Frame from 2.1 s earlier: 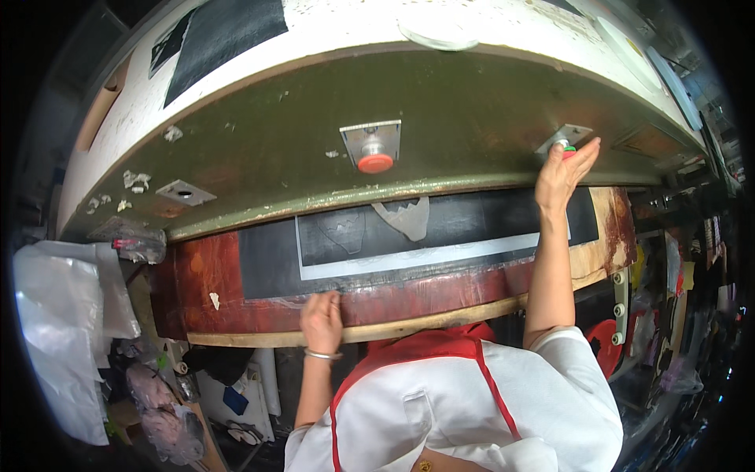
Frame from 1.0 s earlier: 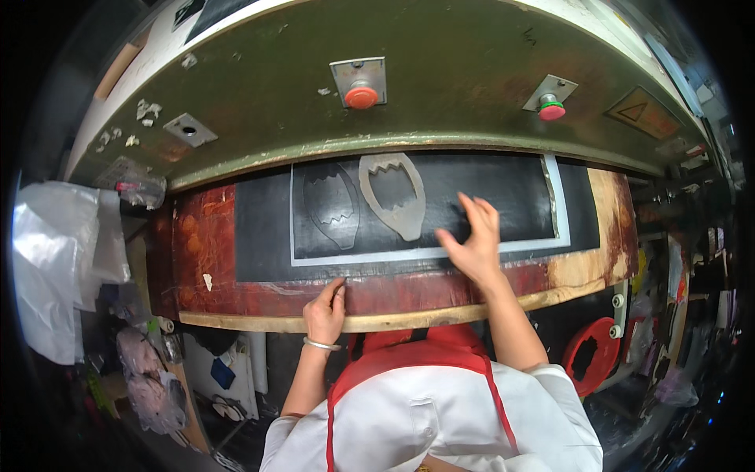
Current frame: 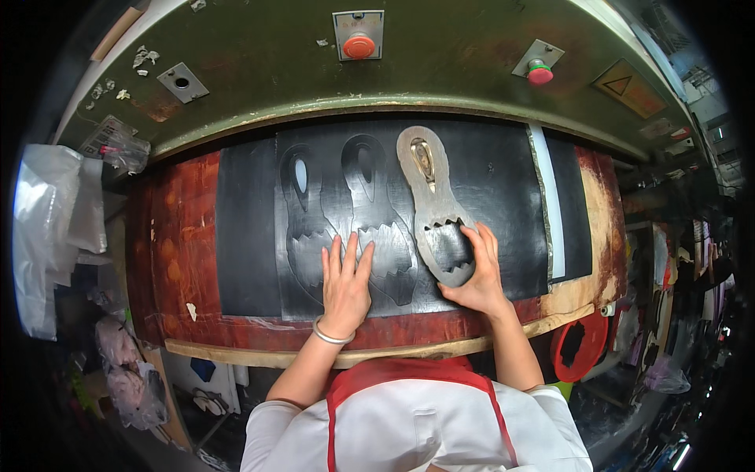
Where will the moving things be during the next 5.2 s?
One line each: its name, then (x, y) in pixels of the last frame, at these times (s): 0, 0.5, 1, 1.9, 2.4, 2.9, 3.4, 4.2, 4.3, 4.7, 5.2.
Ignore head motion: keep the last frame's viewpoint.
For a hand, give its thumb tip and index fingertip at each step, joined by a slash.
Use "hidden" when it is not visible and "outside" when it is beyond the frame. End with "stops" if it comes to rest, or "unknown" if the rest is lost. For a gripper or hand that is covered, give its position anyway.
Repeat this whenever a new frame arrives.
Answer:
sole-shaped metal cutting die: (435, 203) (426, 152) (432, 141) (432, 141) (414, 195) (485, 192) (474, 198) (496, 188) (496, 185) (486, 151) (481, 134)
large black rubber sheet: (407, 218) (410, 175) (399, 202) (399, 202) (399, 202) (399, 202) (399, 202) (399, 202) (399, 202) (397, 175) (378, 191)
red-brown wooden sliding board: (389, 330) (392, 282) (405, 190) (409, 247) (400, 324) (400, 324) (400, 324) (400, 324) (400, 324) (411, 268) (412, 181)
left hand: (356, 272)/(369, 244) (335, 236)/(348, 214) (344, 203)/(351, 187) (350, 251)/(356, 236) (380, 255)/(383, 220) (381, 263)/(398, 239) (380, 257)/(396, 232) (382, 248)/(396, 223) (381, 242)/(395, 216) (364, 205)/(379, 180) (343, 189)/(352, 176)
right hand: (444, 280)/(467, 224) (432, 212)/(468, 164) (506, 75)/(564, 81) (454, 200)/(467, 171) (411, 277)/(440, 220) (471, 271)/(508, 227) (468, 272)/(497, 231) (478, 256)/(511, 224) (477, 249)/(512, 212) (502, 172)/(528, 158) (504, 71)/(563, 70)

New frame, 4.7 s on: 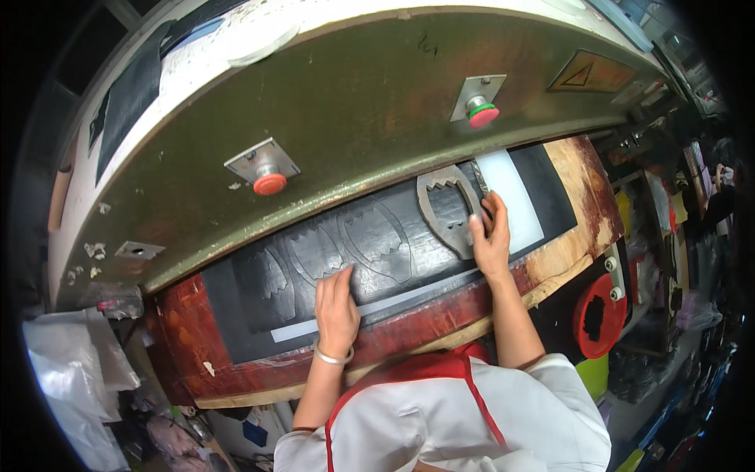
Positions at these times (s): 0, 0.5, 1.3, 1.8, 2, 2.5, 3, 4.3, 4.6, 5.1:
sole-shaped metal cutting die: (447, 198) (436, 182) (436, 182) (455, 202) (461, 214) (558, 219) (565, 235) stops
red-brown wooden sliding board: (407, 328) (383, 249) (317, 279) (405, 359) stops
black zigzag-edged rubber scrap: hidden hidden hidden hidden hidden (395, 311) (395, 311) (394, 323) (405, 353) hidden
left hand: (344, 294)/(350, 269) (321, 279)/(326, 265) (377, 292)/(373, 288) (380, 308)/(373, 301) (386, 300)/(378, 276) (378, 331)/(374, 306) (477, 337)/(472, 308) (386, 323)/(377, 311) (397, 363)/(386, 362) (372, 329)/(366, 311)
right hand: (469, 216)/(493, 188) (439, 116)/(507, 88) (453, 244)/(461, 231) (453, 255)/(466, 211) (468, 275)/(485, 229) (552, 269)/(571, 238) (520, 298)/(529, 285) (635, 309)/(626, 303) (555, 297)/(556, 288) (621, 299)/(608, 286)

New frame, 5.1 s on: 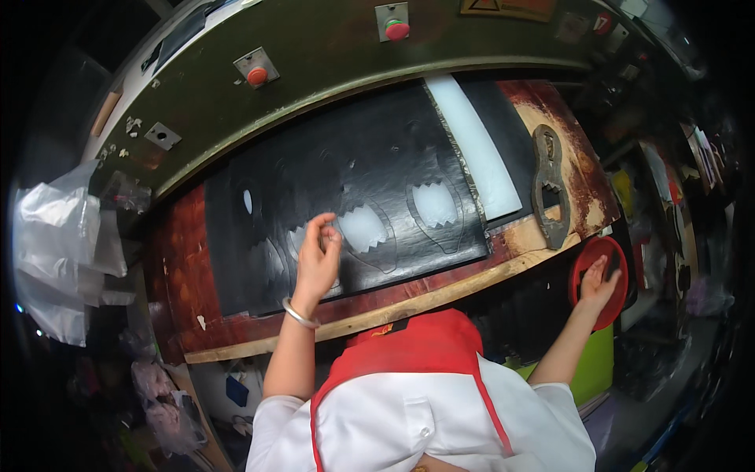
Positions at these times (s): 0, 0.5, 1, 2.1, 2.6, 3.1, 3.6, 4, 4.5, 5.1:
large black rubber sheet: (354, 195) (339, 204) (356, 189) (359, 194) (356, 185) (356, 210) (358, 209) (362, 210) (342, 208) (349, 201)
bunch of black rubber sole cutouts: hidden hidden (444, 167) (378, 199) (322, 174) (220, 148) (271, 221) (151, 163) (234, 241) (216, 246)
left hand: (337, 235)/(335, 218) (224, 253)/(200, 248) (462, 239)/(468, 205) (391, 256)/(403, 226) (322, 158)/(338, 171) (263, 150)/(257, 148) (302, 219)/(321, 231) (117, 153)/(142, 150) (305, 291)/(301, 270) (240, 254)/(254, 252)
right hand: (621, 267)/(607, 254) (492, 249)/(497, 243) (474, 227)/(454, 218) (412, 257)/(404, 253) (426, 244)/(414, 248) (403, 271)/(395, 264) (385, 261)/(371, 256) (382, 272)/(370, 271) (322, 294)/(307, 290) (286, 240)/(290, 255)

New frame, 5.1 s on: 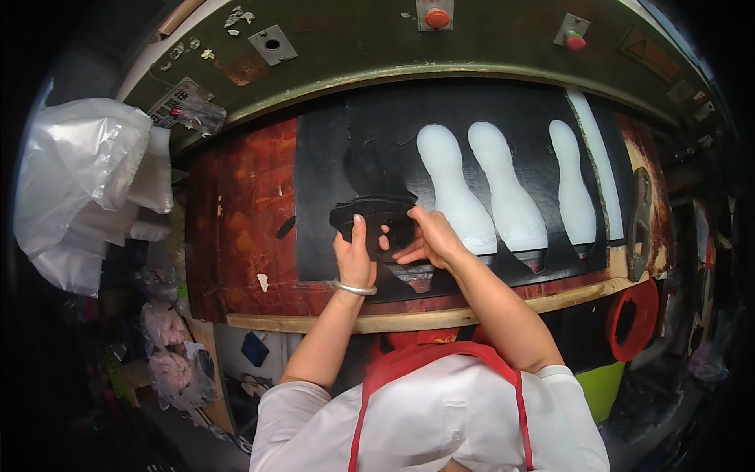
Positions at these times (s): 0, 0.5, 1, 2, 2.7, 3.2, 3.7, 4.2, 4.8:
large black rubber sheet: (472, 189) (472, 189) (472, 189) (472, 189) (498, 178) (476, 182) (492, 201) (490, 185) (473, 185)
bunch of black rubber sole cutouts: (375, 201) (360, 188) (315, 167) (278, 209) (288, 207) (296, 206) stops
black zigzag-edged rubber scrap: hidden (404, 237) (482, 247) (537, 245) (620, 301) hidden hidden hidden hidden
left hand: (357, 213)/(372, 214) (333, 188)/(341, 193) (252, 117)/(268, 130) (308, 257)/(319, 234) (384, 144)/(381, 135) (314, 206)/(300, 191) (354, 263)/(333, 254) (355, 198)/(356, 208) (321, 277)/(324, 289)
right hand: (409, 209)/(400, 225) (404, 236)/(409, 250) (486, 251)/(485, 258) (544, 253)/(535, 253) (622, 304)/(621, 299) (651, 292)/(651, 289) (612, 288)/(611, 284) (598, 231)/(594, 224) (604, 199)/(600, 205)

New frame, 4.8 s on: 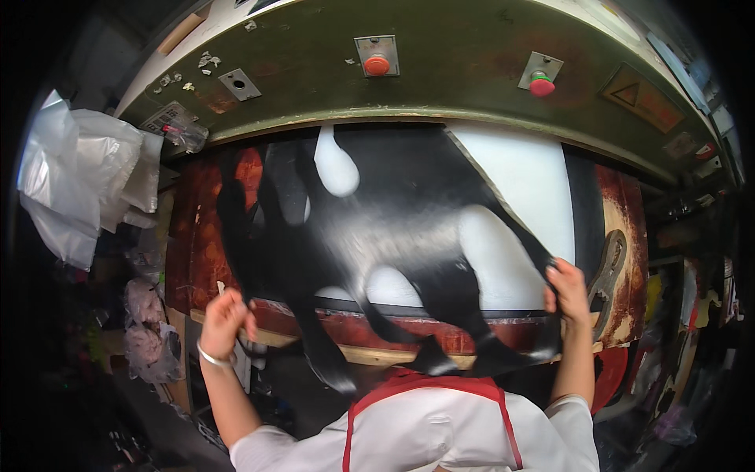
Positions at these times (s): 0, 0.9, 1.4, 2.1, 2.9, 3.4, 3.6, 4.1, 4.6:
sole-shaped metal cutting die: (606, 281) (606, 281) (603, 275) (448, 234) (399, 232) hidden hidden hidden (384, 336)
large black rubber sheet: (389, 242) (457, 256) (446, 248) (418, 237) (422, 260) (433, 283) (428, 300) (437, 293) (406, 364)
red-brown wooden sliding board: (407, 333) (407, 333) (407, 333) (407, 333) (402, 326) (409, 305) (382, 401) stops
left hand: (243, 302)/(246, 310) (338, 266)/(337, 270) (307, 258)/(296, 245) (323, 251)/(311, 237) (319, 244)/(307, 229) (319, 298)/(312, 298) (320, 293)/(310, 298) (317, 294)/(308, 304) (288, 340)/(280, 325)
right hand: (548, 269)/(543, 274) (579, 312)/(585, 306) (579, 309)/(607, 296) (480, 305)/(488, 246) (460, 268)/(493, 239) (599, 275)/(653, 281) (575, 319)/(638, 317) (562, 316)/(556, 321) (437, 372)/(454, 345)

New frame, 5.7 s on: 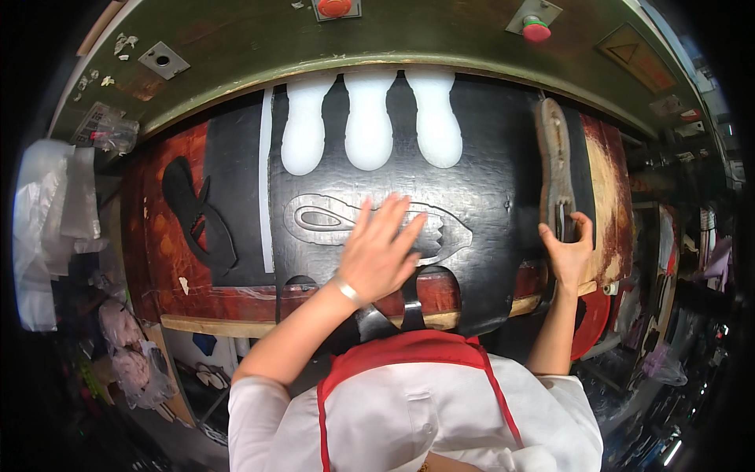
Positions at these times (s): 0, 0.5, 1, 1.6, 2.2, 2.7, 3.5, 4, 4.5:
sole-shaped metal cutting die: (557, 177) (531, 202) (534, 194) (531, 201) (517, 180) (466, 132) (465, 98) stops
large black rubber sheet: (407, 195) (407, 195) (407, 195) (407, 195) (414, 229) (409, 226) (416, 146) (394, 136) (421, 146)
red-brown wooden sliding board: (389, 301) (389, 301) (389, 301) (389, 301) (389, 301) (389, 301) (400, 201) (398, 165) (408, 184)
single black rubber sole cutout: (375, 229) (372, 238) (148, 197) (203, 209) (203, 209) (203, 209) (203, 209) hidden hidden
left hand: (411, 258)/(416, 217) (416, 253)/(417, 212) (136, 210)/(116, 184) (205, 252)/(212, 224) (369, 282)/(376, 248) (374, 278)/(379, 244) (278, 195)/(260, 182) (260, 159)/(256, 161) (263, 192)/(262, 198)
right hand: (543, 226)/(571, 214) (520, 256)/(551, 231) (528, 245)/(553, 225) (525, 271)/(551, 229) (502, 254)/(534, 213) (455, 190)/(484, 149) (549, 51)/(592, 55) (539, 94)/(571, 93) (548, 175)/(543, 186)

